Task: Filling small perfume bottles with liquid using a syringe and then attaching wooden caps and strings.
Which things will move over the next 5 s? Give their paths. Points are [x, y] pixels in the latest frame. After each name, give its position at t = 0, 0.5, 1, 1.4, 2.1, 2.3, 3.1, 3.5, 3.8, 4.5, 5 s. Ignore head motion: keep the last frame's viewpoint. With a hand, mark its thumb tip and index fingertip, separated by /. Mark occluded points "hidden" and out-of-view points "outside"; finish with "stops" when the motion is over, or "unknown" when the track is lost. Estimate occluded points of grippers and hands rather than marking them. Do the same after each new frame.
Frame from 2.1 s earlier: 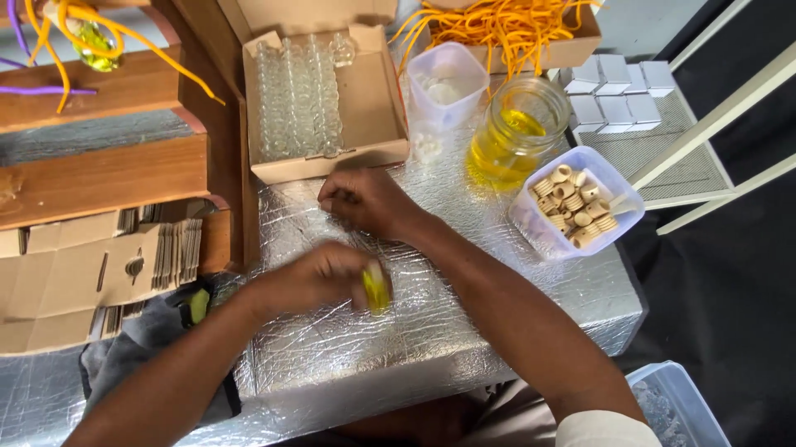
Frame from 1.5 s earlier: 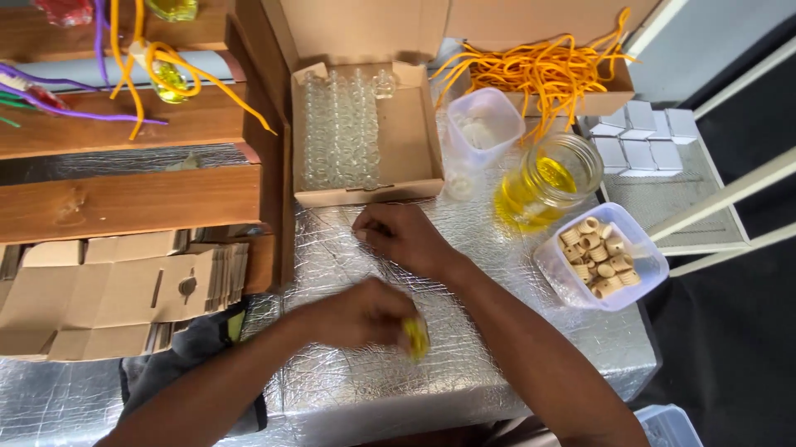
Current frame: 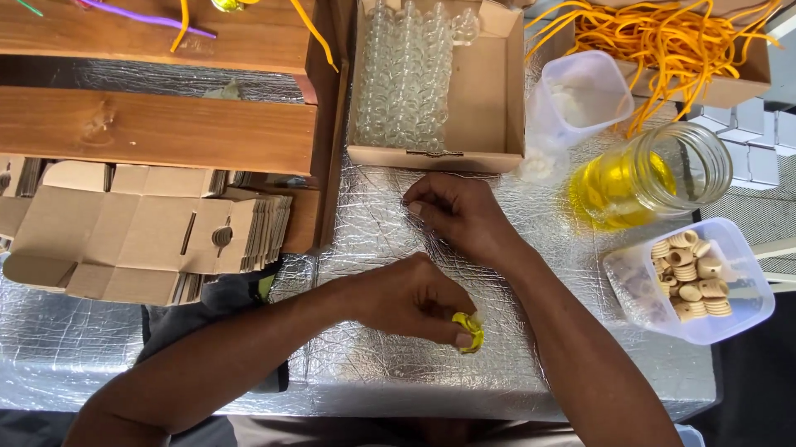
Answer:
small glass bottle of yellow perfume: [468, 332] [465, 290] [464, 256] [470, 282] [470, 346] [464, 267] [472, 322] [457, 238] [462, 249] [432, 206] [430, 213]
left hand: [466, 342]/[473, 332] [471, 301]/[476, 294] [459, 262]/[461, 270] [459, 289]/[472, 281] [466, 353]/[474, 347] [460, 277]/[470, 273] [463, 324]/[479, 322] [455, 247]/[467, 243] [461, 261]/[470, 249] [429, 210]/[427, 214] [428, 211]/[428, 226]
right hand: [414, 206]/[405, 202] [414, 206]/[406, 202] [413, 206]/[404, 200] [412, 206]/[403, 203] [418, 206]/[406, 201] [412, 207]/[402, 203] [417, 204]/[407, 200] [413, 212]/[403, 202] [413, 208]/[403, 202] [446, 238]/[420, 174] [434, 233]/[419, 181]

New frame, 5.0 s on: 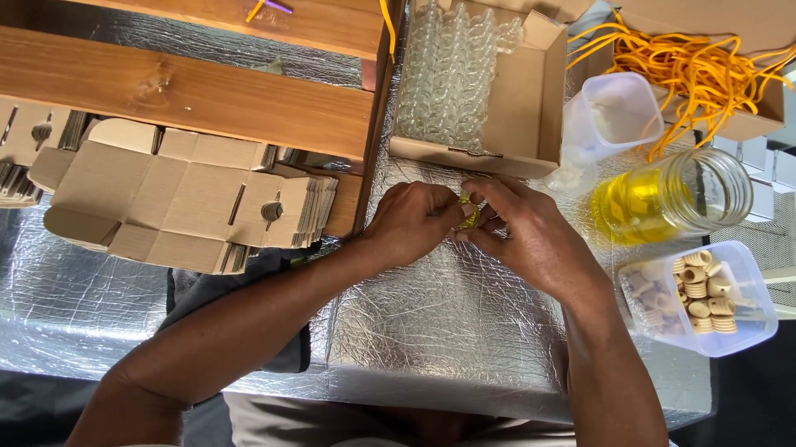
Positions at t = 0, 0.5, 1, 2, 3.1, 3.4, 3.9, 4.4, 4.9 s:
small glass bottle of yellow perfume: [468, 210] [452, 234] [445, 258] [466, 222] [445, 256] [452, 245] [471, 219] [450, 249] [472, 213]
left hand: [466, 208]/[460, 222] [447, 165]/[459, 165] [463, 184]/[466, 183] [461, 176]/[469, 170] [460, 180]/[466, 176] stops
right hand: [471, 229]/[463, 178] [456, 259]/[453, 215] [452, 282]/[452, 253] [469, 242]/[473, 210] [454, 280]/[454, 247] [457, 267]/[458, 238] [470, 241]/[476, 208] [457, 272]/[454, 242] [471, 234]/[479, 200]

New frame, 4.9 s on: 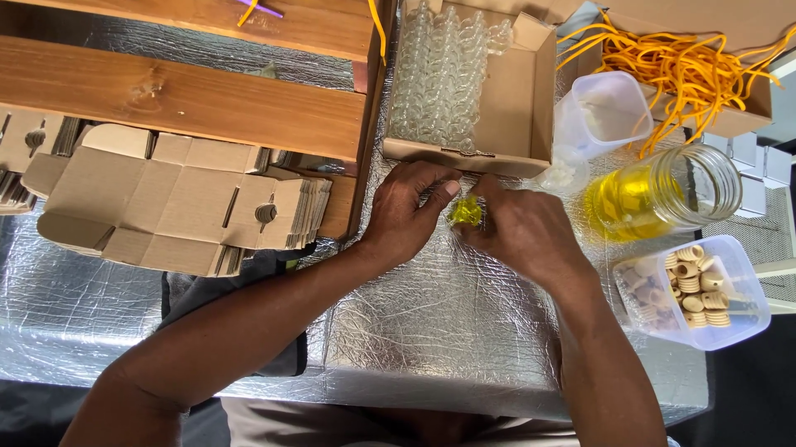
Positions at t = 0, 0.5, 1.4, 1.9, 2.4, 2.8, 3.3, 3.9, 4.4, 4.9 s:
small glass bottle of yellow perfume: [466, 211] [440, 249] [465, 210] [460, 215] [467, 240] [470, 243] [474, 264] [479, 210] [467, 182] [453, 196]
left hand: [453, 179]/[459, 175] [453, 180]/[458, 177] [464, 217]/[468, 183] [458, 234]/[465, 198] [465, 262]/[470, 219] [466, 269]/[472, 226] [467, 287]/[479, 247] [480, 228]/[475, 181] [468, 208]/[458, 153] [463, 195]/[468, 171]
right hand: [466, 233]/[473, 198] [444, 272]/[450, 239] [467, 233]/[466, 196] [504, 189]/[494, 180] [512, 183]/[498, 175] [513, 182]/[500, 175] [513, 179]/[499, 175] [524, 164]/[517, 162] [472, 183]/[467, 178] [447, 207]/[450, 180]

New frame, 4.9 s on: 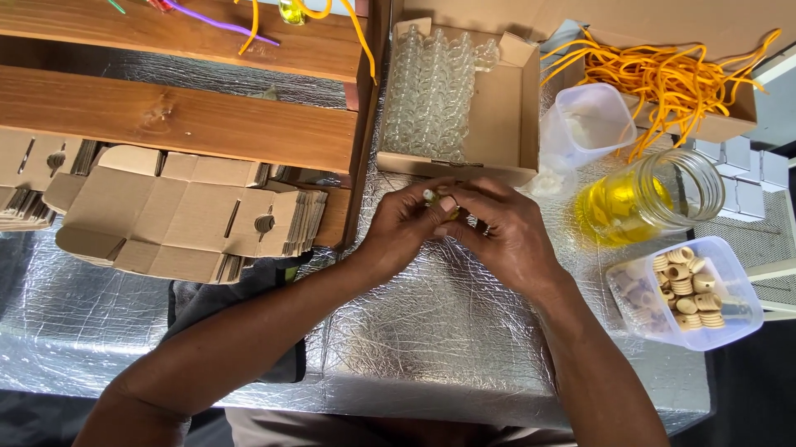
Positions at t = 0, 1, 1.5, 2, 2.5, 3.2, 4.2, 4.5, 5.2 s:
left hand: [453, 204]/[458, 182] [463, 216]/[463, 188] [462, 211]/[460, 184] [466, 217]/[466, 183] [467, 211]/[453, 191] [451, 223]/[444, 203] [456, 232]/[453, 200] [452, 216]/[449, 182] [488, 334]/[476, 318]
right hand: [436, 215]/[437, 189] [449, 199]/[441, 190] [445, 204]/[444, 187] [450, 194]/[438, 182] [452, 205]/[449, 196] [452, 212]/[448, 199] [637, 193]/[626, 170] [711, 279]/[723, 277] [711, 288]/[704, 274]

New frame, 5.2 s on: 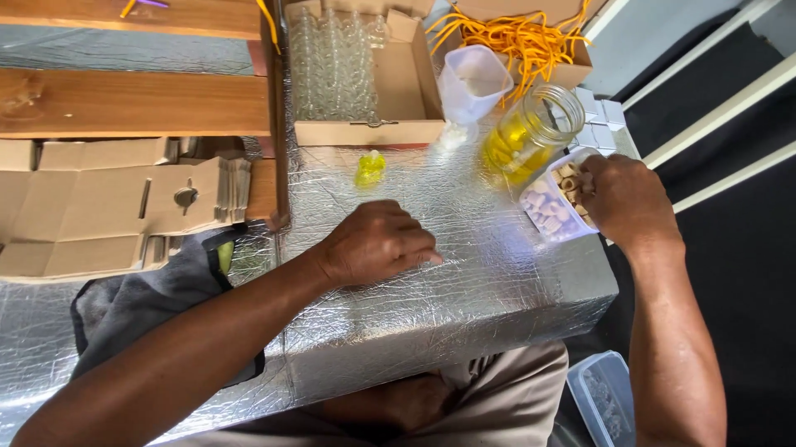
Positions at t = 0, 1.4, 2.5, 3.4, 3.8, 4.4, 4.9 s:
ribbed wooden cap: hidden [430, 223] [429, 216] [411, 198] [414, 198] [419, 205] [424, 214]
orange string: hidden hidden hidden [418, 261] [488, 229] [502, 233] [508, 237]
left hand: [439, 262]/[426, 253] [433, 229]/[442, 230] [429, 214]/[440, 216] [412, 194]/[427, 196] [416, 197]/[428, 190] [422, 204]/[431, 196] [424, 212]/[433, 206]
right hand: [596, 187]/[588, 179] [538, 55]/[547, 63] unknown

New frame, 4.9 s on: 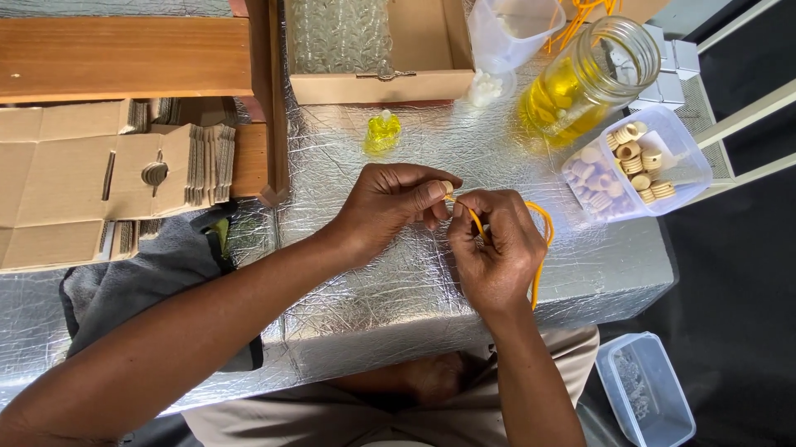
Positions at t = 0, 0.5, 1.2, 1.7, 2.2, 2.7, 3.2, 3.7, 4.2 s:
ribbed wooden cap: [445, 189] [438, 194] [442, 191] [442, 193] [450, 205] [454, 210] stops
orange string: [547, 223] [549, 224] [556, 226] [561, 224] [554, 225] [545, 223] [545, 226] [541, 217] [528, 205]
left hand: [444, 186]/[456, 178] [447, 196]/[445, 186] [436, 197]/[456, 177] [441, 196]/[452, 178] [450, 211]/[462, 191] [449, 215]/[462, 195] [450, 221]/[464, 199] stops

